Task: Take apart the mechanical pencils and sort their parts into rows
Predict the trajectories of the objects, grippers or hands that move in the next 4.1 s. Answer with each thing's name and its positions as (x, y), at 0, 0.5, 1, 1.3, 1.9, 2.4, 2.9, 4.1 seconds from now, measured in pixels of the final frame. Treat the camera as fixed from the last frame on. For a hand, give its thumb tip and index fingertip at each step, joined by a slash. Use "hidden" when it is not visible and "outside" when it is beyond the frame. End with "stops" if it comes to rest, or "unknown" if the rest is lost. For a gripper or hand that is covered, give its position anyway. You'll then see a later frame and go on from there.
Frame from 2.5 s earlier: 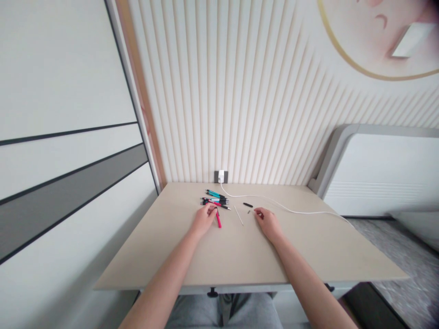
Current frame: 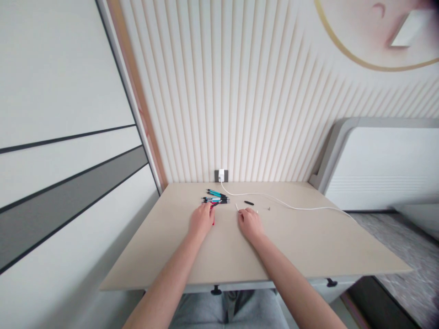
pink mechanical pencil (barrel): (211, 207) (218, 212) (218, 210) (216, 210) (212, 210) (218, 210) (231, 219) (223, 213)
black pencil grip: (249, 203) (249, 203) (247, 202) (246, 201) (222, 209) (224, 211) stops
black pencil grip: (215, 205) (223, 210) (223, 208) (221, 207) (216, 208) (224, 209) (237, 221) (227, 212)
left hand: (214, 208)/(213, 209) (221, 214)/(219, 214) (220, 212)/(220, 210) (220, 213)/(217, 212) (211, 214)/(212, 210) (222, 214)/(220, 213) (237, 224)/(235, 221) (226, 216)/(225, 212)
right hand: (241, 215)/(238, 215) (234, 217)/(233, 218) (251, 200)/(250, 201) (251, 200)/(249, 201) (223, 211)/(223, 211) (250, 210)/(247, 212) (249, 212)/(247, 213) (247, 212)/(244, 212)

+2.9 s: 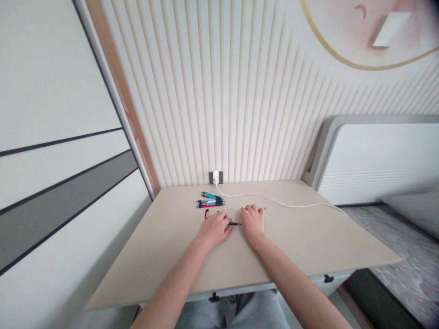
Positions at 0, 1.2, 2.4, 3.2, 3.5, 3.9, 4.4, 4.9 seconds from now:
pink mechanical pencil (barrel): (227, 223) (218, 216) stops
black pencil grip: (233, 224) (223, 215) stops
left hand: (233, 227)/(232, 224) (222, 219)/(221, 215) stops
right hand: (245, 214)/(243, 215) (243, 213)/(240, 214) (251, 208)/(249, 209) (252, 212)/(250, 209) (253, 212)/(250, 209) (253, 212)/(250, 210) (252, 211)/(250, 206) (240, 212)/(239, 214)

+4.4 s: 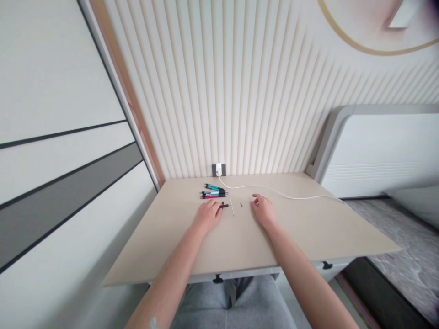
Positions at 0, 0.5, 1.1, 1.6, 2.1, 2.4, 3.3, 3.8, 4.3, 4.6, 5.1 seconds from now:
small silver cone tip: hidden (232, 206) (234, 206) (236, 205) hidden hidden hidden hidden (268, 200) stops
right hand: (254, 202)/(252, 197) (242, 203)/(241, 204) (236, 206)/(236, 214) (234, 208)/(233, 205) (236, 207)/(234, 209) (236, 208)/(233, 210) (249, 235)/(244, 240) (273, 195)/(271, 197) (271, 198)/(269, 200) (270, 200)/(267, 198) (253, 201)/(248, 198)

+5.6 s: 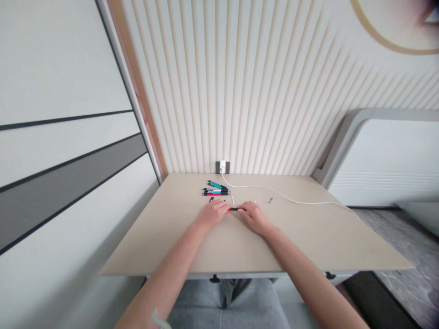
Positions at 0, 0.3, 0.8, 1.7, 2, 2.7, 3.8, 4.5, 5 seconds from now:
pink mechanical pencil (barrel): (228, 209) (232, 214) (231, 211) (228, 207) (227, 205) (227, 207) (223, 200) (228, 212) (226, 208)
black pencil grip: (234, 209) (236, 214) (238, 211) (239, 208) (241, 205) (243, 207) (248, 212) (246, 215) (246, 216)
left hand: (229, 211)/(228, 212) (231, 215)/(230, 214) (231, 214)/(230, 213) (225, 208)/(225, 206) (225, 208)/(225, 206) (225, 208)/(225, 207) (221, 202)/(221, 201) (227, 212)/(228, 211) (225, 209)/(225, 208)

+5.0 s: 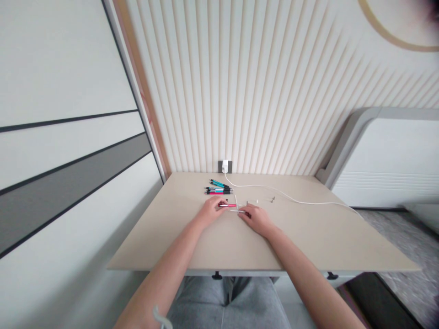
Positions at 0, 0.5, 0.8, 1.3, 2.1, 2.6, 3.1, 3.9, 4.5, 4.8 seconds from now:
pink mechanical pencil (barrel): (228, 206) (215, 194) (203, 193) (206, 200) (210, 206) stops
black pencil grip: (248, 214) (249, 209) (250, 210) (250, 210) (250, 211) (250, 211) (251, 210) (271, 200) (264, 202) (265, 202)
thin white refill tube: (237, 211) (242, 205) (241, 205) (242, 205) (241, 206) (241, 207) (241, 207) (266, 193) (257, 197) (258, 197)
left hand: (227, 207)/(227, 205) (216, 196)/(215, 194) (208, 196)/(205, 190) (209, 201)/(209, 192) (218, 205)/(218, 202) (216, 209)/(216, 199) (218, 213)/(217, 201) stops
right hand: (241, 214)/(239, 213) (246, 208)/(243, 208) (246, 209)/(243, 209) (245, 209)/(243, 210) (245, 209)/(245, 211) (246, 209)/(246, 212) (246, 209)/(245, 211) (267, 197)/(264, 198) (263, 202)/(258, 197) (262, 201)/(259, 199)

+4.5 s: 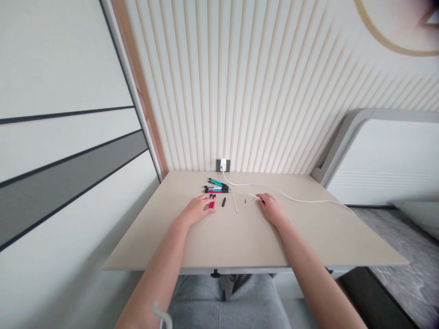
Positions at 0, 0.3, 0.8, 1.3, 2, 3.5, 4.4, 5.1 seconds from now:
black pencil grip: (262, 201) (262, 200) (264, 201) (242, 201) (227, 200) stops
thin white refill tube: (254, 196) (256, 196) (257, 196) (235, 194) (232, 191) (234, 201) stops
left hand: (214, 210)/(217, 201) (214, 211)/(217, 203) (214, 209)/(217, 201) (224, 203)/(225, 201) (229, 204)/(228, 204) stops
right hand: (261, 201)/(256, 196) (260, 200)/(257, 198) (260, 199)/(257, 198) (240, 199)/(234, 198) (230, 193)/(225, 193) (235, 207)/(233, 207) (237, 206)/(235, 207) (280, 194)/(274, 190)

